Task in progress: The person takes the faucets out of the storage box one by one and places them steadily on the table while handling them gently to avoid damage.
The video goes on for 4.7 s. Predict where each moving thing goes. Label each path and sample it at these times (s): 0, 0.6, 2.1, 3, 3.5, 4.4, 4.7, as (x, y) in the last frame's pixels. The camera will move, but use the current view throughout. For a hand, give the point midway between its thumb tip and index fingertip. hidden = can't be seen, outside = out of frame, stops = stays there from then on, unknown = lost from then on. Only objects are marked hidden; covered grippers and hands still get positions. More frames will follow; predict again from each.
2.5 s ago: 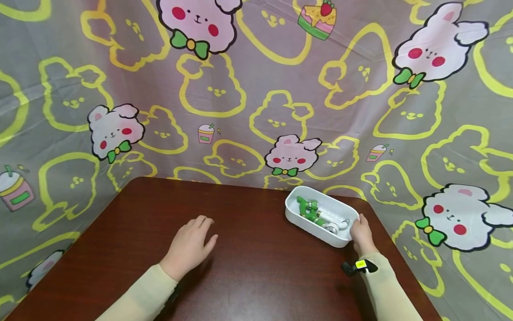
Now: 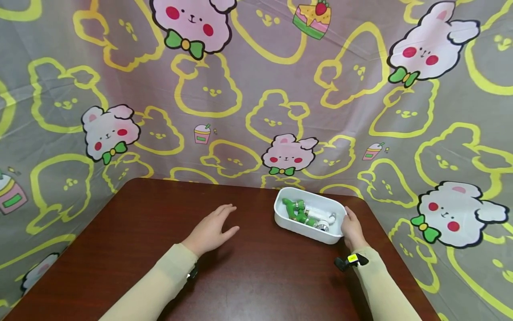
white plastic storage box: (310, 216) (307, 215) (296, 214) (292, 214) (288, 214) stops
white faucet: (323, 218) (319, 217) (308, 215) (305, 214) (301, 214) stops
right hand: (348, 212) (344, 211) (333, 206) (328, 207) (324, 207) stops

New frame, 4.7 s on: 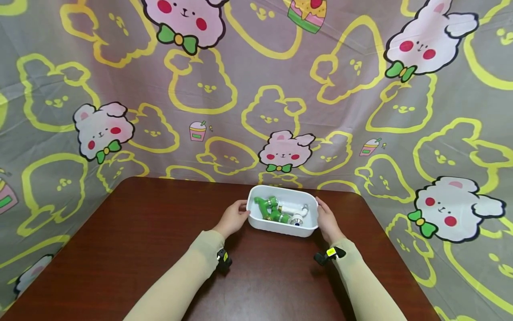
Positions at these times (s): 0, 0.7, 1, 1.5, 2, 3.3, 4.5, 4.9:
white plastic storage box: (283, 211) (278, 213) (278, 213) (277, 213) (278, 213) (268, 215) (261, 217) (261, 218)
white faucet: (297, 211) (292, 212) (291, 212) (290, 212) (290, 212) (282, 214) (276, 216) (275, 217)
left hand: (249, 207) (244, 210) (243, 211) (242, 210) (242, 211) (232, 214) (225, 216) (224, 216)
right hand: (318, 203) (312, 204) (311, 206) (312, 208) (313, 211) (303, 212) (297, 214) (297, 214)

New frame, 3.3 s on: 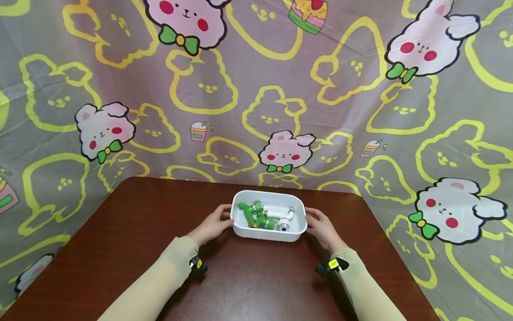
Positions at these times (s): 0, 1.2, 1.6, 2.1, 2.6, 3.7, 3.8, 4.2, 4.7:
white plastic storage box: (269, 216) (262, 218) (261, 218) (262, 219) (260, 220) (260, 226) stops
white faucet: (282, 215) (276, 217) (276, 217) (276, 218) (275, 219) (274, 224) stops
left hand: (232, 214) (225, 217) (225, 217) (225, 218) (224, 220) (221, 227) (221, 227) stops
right hand: (303, 213) (297, 215) (297, 215) (298, 216) (297, 218) (297, 224) stops

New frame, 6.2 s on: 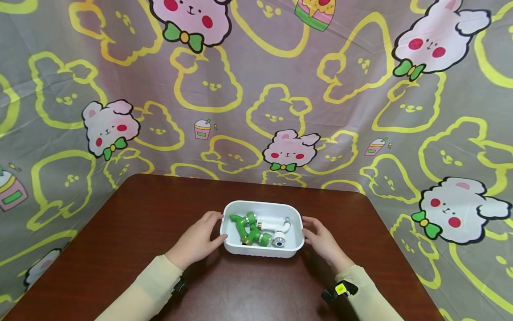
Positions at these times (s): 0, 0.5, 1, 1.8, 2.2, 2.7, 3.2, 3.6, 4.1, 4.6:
left hand: (225, 227) (232, 228) stops
right hand: (301, 224) (303, 218) (287, 222) (278, 242) stops

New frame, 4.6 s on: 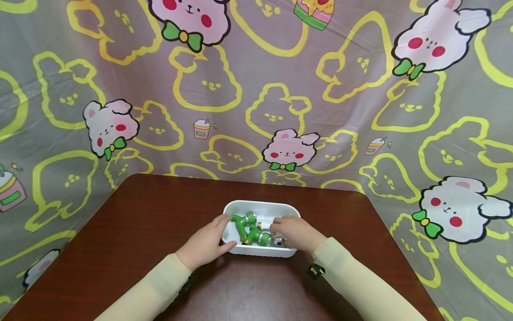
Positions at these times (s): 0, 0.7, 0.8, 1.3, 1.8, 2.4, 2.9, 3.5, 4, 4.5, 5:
white faucet: (277, 228) (276, 228) (276, 228) (276, 226) (275, 226) (274, 225) (274, 224) (273, 223) (276, 220) (285, 213) (301, 207)
right hand: (277, 241) (277, 240) (278, 240) (274, 237) (273, 237) (274, 229) (273, 228) (274, 226) (278, 221) (291, 211) (310, 203)

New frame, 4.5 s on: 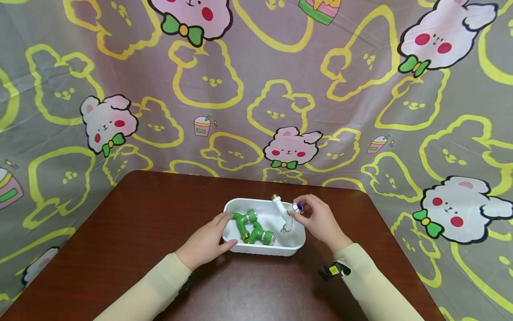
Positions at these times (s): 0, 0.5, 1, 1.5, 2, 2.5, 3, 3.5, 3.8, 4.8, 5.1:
white faucet: (286, 212) (302, 206) (317, 204) (324, 204) (316, 208) (313, 208) (313, 209) (313, 210) stops
right hand: (292, 210) (311, 202) (330, 198) (337, 202) (327, 208) (322, 209) (321, 210) (321, 211) (321, 212) (321, 220) (321, 221)

